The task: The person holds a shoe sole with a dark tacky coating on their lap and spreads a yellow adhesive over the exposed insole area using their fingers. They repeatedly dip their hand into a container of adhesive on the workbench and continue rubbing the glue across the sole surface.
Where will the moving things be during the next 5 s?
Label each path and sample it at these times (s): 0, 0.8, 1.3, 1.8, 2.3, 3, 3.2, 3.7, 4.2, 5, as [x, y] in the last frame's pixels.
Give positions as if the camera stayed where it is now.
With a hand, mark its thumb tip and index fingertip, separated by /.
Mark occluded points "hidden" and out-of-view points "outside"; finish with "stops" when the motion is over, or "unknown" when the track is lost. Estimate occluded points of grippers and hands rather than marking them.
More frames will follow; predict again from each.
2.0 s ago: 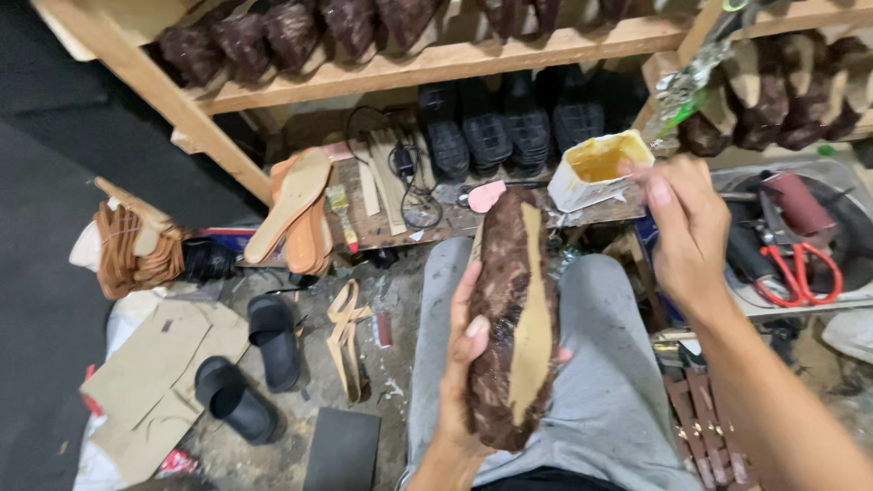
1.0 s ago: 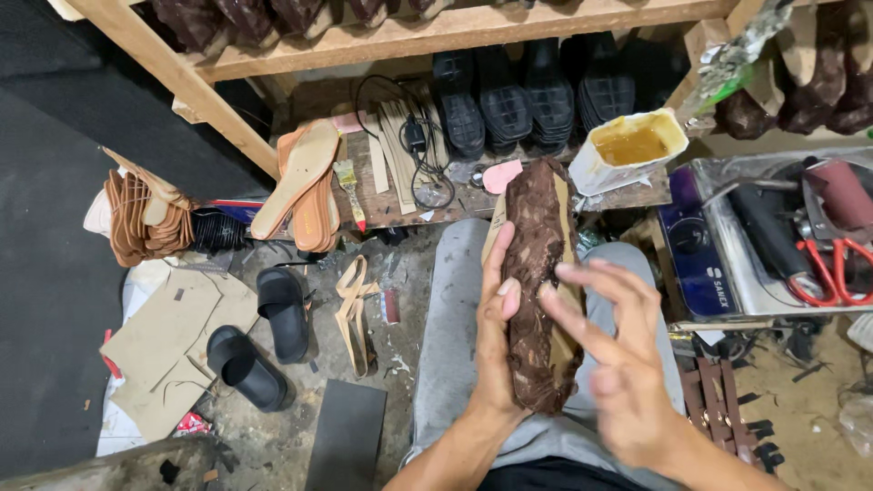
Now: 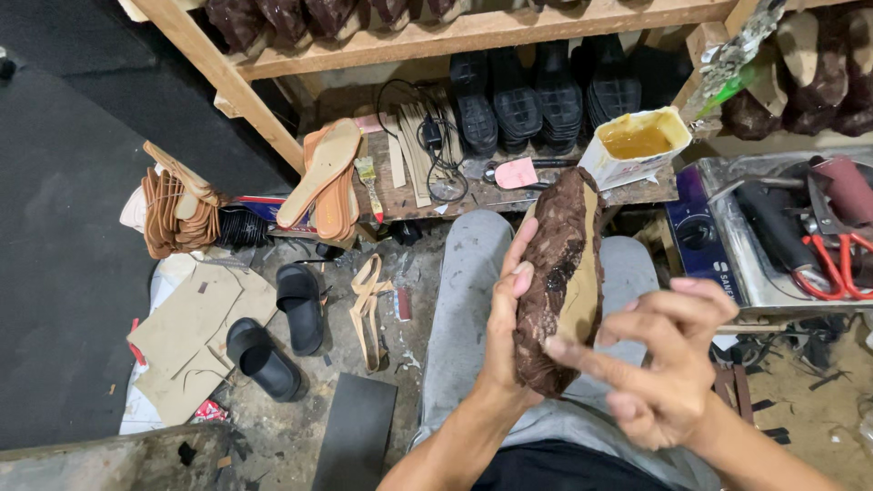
brown lace-covered shoe with tan insole: [558, 282] [553, 284] [550, 286] [548, 284] [554, 296] [536, 277] [506, 280] [525, 276] [550, 269] [559, 282]
left hand: [522, 268]/[537, 218] [522, 273]/[531, 221] [522, 286]/[527, 218] [516, 312]/[520, 224] [506, 310]/[538, 228] [555, 334]/[475, 236] [538, 334]/[456, 252] [572, 320]/[493, 266] [582, 315]/[532, 270] [596, 330]/[543, 283]
right hand: [602, 384]/[556, 325] [600, 367]/[558, 328] [599, 353]/[561, 313] [609, 331]/[571, 293] [665, 276]/[631, 229] [691, 203]/[644, 180] [626, 170]/[639, 134] [645, 138]/[649, 164] [632, 357]/[574, 292] [645, 345]/[584, 293]

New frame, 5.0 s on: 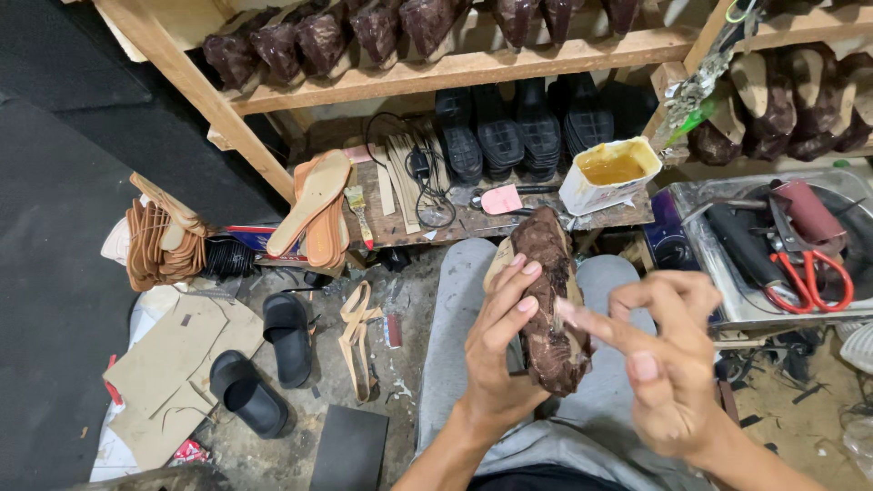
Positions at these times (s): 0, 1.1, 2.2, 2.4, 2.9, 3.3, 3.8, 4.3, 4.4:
brown lace-covered shoe with tan insole: [547, 301] [548, 314] [573, 354] [573, 355] [570, 357] [545, 368] [524, 370] [528, 347] [528, 345]
left hand: [585, 347]/[532, 302] [586, 355]/[538, 301] [606, 409]/[556, 304] [603, 414]/[555, 304] [601, 420]/[554, 301] [518, 390]/[550, 289] [470, 371]/[552, 302] [506, 366]/[498, 273] [510, 365]/[494, 273]
right hand: [631, 358]/[572, 310] [610, 385]/[572, 333] [617, 397]/[584, 342] [621, 399]/[585, 345] [618, 416]/[584, 362] [673, 379]/[619, 327] [718, 402]/[642, 338] [632, 175]/[633, 167] [619, 181]/[623, 174]

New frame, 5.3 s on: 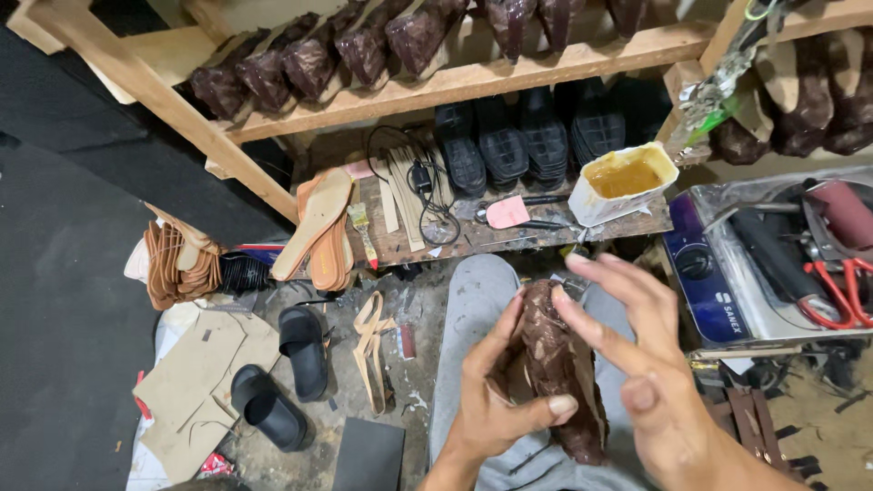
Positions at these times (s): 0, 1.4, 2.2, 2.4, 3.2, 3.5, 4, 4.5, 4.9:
brown lace-covered shoe with tan insole: [559, 370] [569, 406] [569, 411] [570, 414] [575, 421] [572, 419] [567, 427] [550, 425] [567, 419]
left hand: [566, 405]/[528, 294] [566, 417]/[538, 297] [563, 418]/[533, 298] [568, 423]/[537, 300] [575, 453]/[553, 318] [555, 451]/[561, 321] [517, 436]/[575, 333] [496, 429]/[570, 337] [542, 432]/[570, 319]
right hand: [649, 380]/[557, 302] [602, 412]/[573, 336] [609, 413]/[581, 359] [619, 428]/[583, 365] [653, 398]/[607, 347] [648, 395]/[605, 343] [650, 411]/[611, 363] [646, 436]/[608, 380] [626, 417]/[595, 367]

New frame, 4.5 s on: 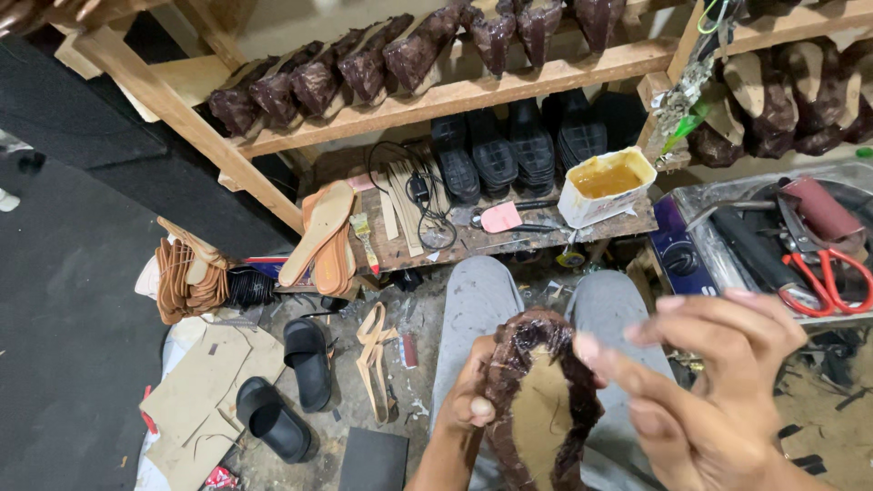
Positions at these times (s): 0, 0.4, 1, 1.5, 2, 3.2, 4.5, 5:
brown lace-covered shoe with tan insole: [540, 405] [556, 398] [537, 387] [513, 391] [495, 369] [540, 356] [557, 376] [565, 381]
left hand: [489, 407]/[559, 326] [531, 407]/[558, 309] [496, 372]/[545, 304] [453, 380]/[545, 323] [438, 309]/[499, 293] [508, 338]/[508, 285] [506, 359]/[538, 296] [516, 349]/[552, 298]
right hand: [619, 394]/[584, 349] [603, 383]/[575, 340] [628, 384]/[591, 330] [692, 363]/[690, 289] [679, 253]/[693, 207] [647, 353]/[583, 292] [597, 395]/[571, 337] [611, 410]/[578, 353]

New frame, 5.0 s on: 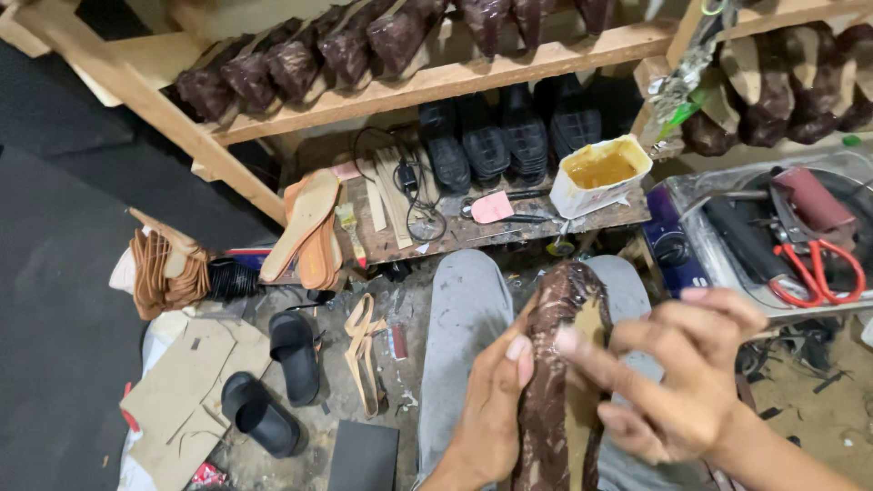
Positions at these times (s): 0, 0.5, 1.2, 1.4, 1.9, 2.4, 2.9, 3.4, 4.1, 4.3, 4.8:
brown lace-covered shoe with tan insole: [562, 382] [521, 370] [499, 365] [512, 359] [535, 362] [547, 373] [551, 375] [548, 372] [516, 364] [494, 358] [502, 346]
left hand: [512, 351]/[547, 294] [463, 323]/[516, 301] [456, 367]/[469, 320] [474, 363]/[483, 310] [496, 388]/[505, 318] [503, 389]/[518, 322] [510, 378]/[525, 320] [499, 383]/[521, 321] [471, 365]/[498, 332] [446, 360]/[503, 342] [465, 353]/[481, 311]
right hand: [609, 411]/[575, 353] [581, 415]/[568, 373] [594, 169]/[624, 171] [618, 197]/[607, 205] [606, 395]/[551, 313] [605, 389]/[559, 324] [617, 408]/[570, 344] [607, 420]/[559, 373] [609, 302]/[571, 285] [617, 169]/[614, 162] [611, 182]/[615, 201]

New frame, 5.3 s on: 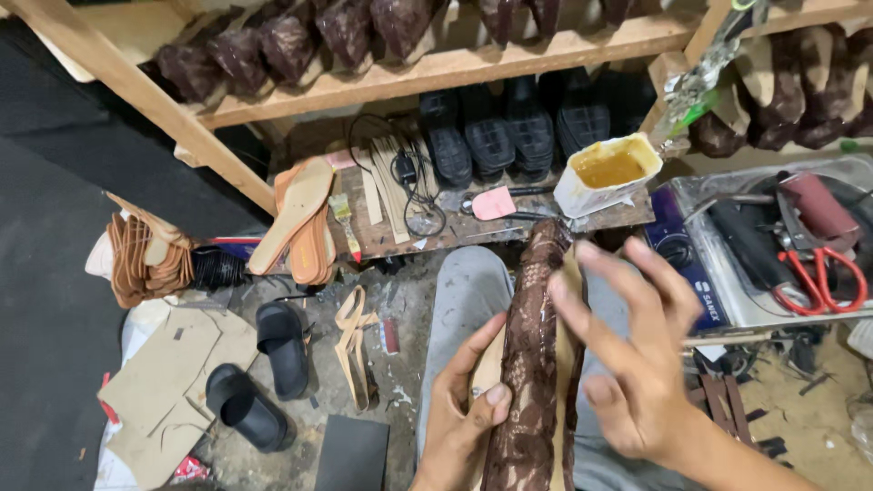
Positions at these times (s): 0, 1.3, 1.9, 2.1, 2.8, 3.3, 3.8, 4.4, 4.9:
brown lace-covered shoe with tan insole: [536, 360] [533, 364] [507, 361] [507, 361] [552, 363] [544, 368] [562, 366] stops
left hand: [503, 390]/[504, 317] [478, 377]/[505, 325] [453, 380]/[472, 343] [462, 372]/[480, 332] [513, 369]/[523, 313] [503, 374]/[516, 319] [521, 368]/[530, 311] [517, 377]/[529, 307] [523, 381]/[530, 311]
right hand: [608, 376]/[556, 293] [598, 474]/[551, 399] [594, 174]/[620, 171] [613, 171]/[629, 187] [662, 393]/[581, 330] [601, 373]/[568, 314] [619, 413]/[572, 360] [617, 448]/[576, 392] [622, 414]/[573, 372]

